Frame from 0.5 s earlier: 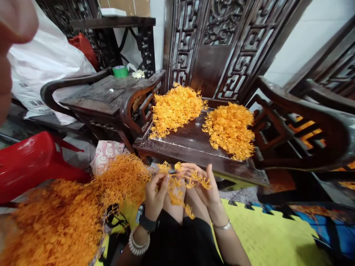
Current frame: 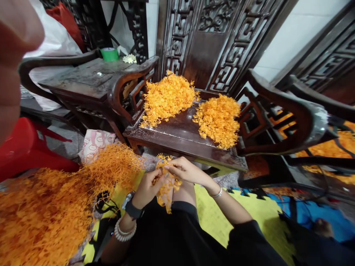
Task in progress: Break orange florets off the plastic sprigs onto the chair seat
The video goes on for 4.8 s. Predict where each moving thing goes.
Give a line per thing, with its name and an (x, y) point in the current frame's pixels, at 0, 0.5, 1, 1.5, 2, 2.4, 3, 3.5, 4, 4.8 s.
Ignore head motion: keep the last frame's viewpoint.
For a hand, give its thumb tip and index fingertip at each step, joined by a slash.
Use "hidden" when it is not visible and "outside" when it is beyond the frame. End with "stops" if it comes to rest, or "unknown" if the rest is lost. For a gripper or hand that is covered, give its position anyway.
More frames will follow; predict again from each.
orange plastic sprig: (166, 183) (172, 200) (177, 205) (168, 193) (179, 174) (183, 195) (168, 195) (180, 180) (181, 194) (164, 194)
left hand: (165, 177)/(161, 183) (161, 184)/(159, 194) (173, 181)/(173, 189) (157, 174)/(158, 175) (164, 164)/(167, 167) (175, 183)/(176, 186) (158, 182)/(157, 180) (168, 175)/(170, 176) (171, 193)/(176, 197) (163, 182)/(166, 189)
right hand: (165, 170)/(172, 175) (222, 169)/(214, 152) (187, 173)/(184, 176) (228, 134)/(225, 132) (220, 126)/(228, 121) (196, 167)/(197, 175) (228, 119)/(230, 126) (193, 161)/(189, 149) (195, 177)/(196, 195) (225, 129)/(225, 126)

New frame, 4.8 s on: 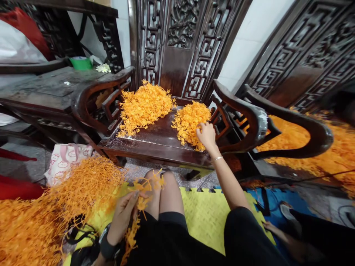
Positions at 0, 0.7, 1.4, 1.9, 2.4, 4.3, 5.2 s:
orange plastic sprig: (140, 203) (151, 213) (146, 195) (147, 197) (164, 216) (132, 212) (121, 233)
left hand: (137, 191)/(143, 197) (153, 213)/(160, 220) (142, 178)/(144, 187) (145, 191)/(143, 191) (165, 222)/(173, 224) (124, 194)/(128, 197) (109, 201)/(107, 200)
right hand: (198, 130)/(198, 127) (180, 166)/(182, 174) (182, 138)/(186, 136) (152, 193)/(154, 192) (185, 214)/(197, 210) (225, 131)/(186, 131) (227, 209)/(155, 190)

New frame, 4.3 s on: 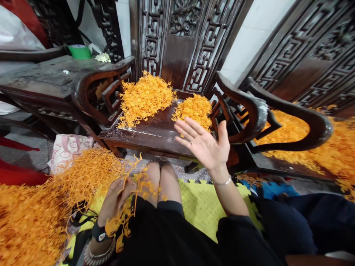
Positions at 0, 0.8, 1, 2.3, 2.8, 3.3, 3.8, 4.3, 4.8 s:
orange plastic sprig: (132, 196) (121, 212) (121, 215) (118, 205) (121, 206) (147, 186) (145, 187) (150, 182) (147, 196)
left hand: (124, 179)/(129, 183) (110, 183)/(109, 183) (109, 185)/(106, 184) (109, 177)/(111, 185) (120, 174)/(124, 169) (122, 177)/(128, 172) (142, 181)/(142, 182) (152, 186)/(152, 197) (159, 193)/(158, 209)
right hand: (225, 119)/(186, 119) (220, 185)/(154, 170) (222, 200)/(151, 174) (147, 198)/(137, 184) (135, 204)/(133, 186) unknown

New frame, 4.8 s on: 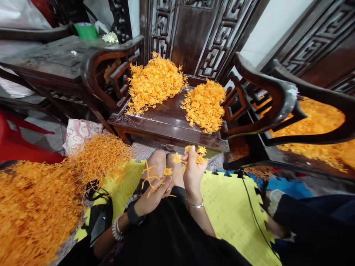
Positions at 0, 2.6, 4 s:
orange plastic sprig: (157, 179) (152, 182) (153, 166)
handful of orange florets: (194, 155) (321, 154) (214, 161)
left hand: (169, 177)/(167, 191) (163, 172)/(156, 184) (162, 161)/(167, 169)
right hand: (192, 148)/(185, 159) outside/(287, 156) (218, 151)/(215, 161)

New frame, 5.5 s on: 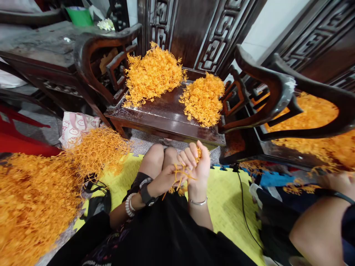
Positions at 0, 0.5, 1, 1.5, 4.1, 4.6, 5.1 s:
orange plastic sprig: (180, 179) (175, 193) (176, 177) (178, 185) (189, 175) (185, 176) (182, 177)
handful of orange florets: (199, 154) (235, 177) (201, 162) (224, 164) hidden hidden hidden
left hand: (190, 171)/(179, 180) (198, 195)/(181, 201) (191, 172)/(187, 183) (194, 177)/(179, 189) unknown
right hand: (199, 141)/(199, 156) (240, 158)/(235, 190) (215, 150)/(199, 166) (236, 148)/(226, 174) (247, 148)/(242, 173) unknown

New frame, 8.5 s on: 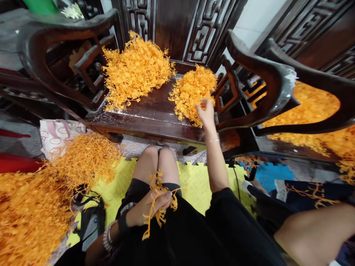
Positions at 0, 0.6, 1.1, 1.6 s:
orange plastic sprig: (158, 203) (155, 194) (156, 187) (97, 191)
left hand: (170, 194)/(161, 209) (165, 182)/(161, 193) (159, 177)/(156, 187) (98, 177)/(91, 188)
right hand: (196, 106)/(199, 103) (172, 171)/(165, 178) (166, 186)/(163, 185) (219, 183)/(219, 187)

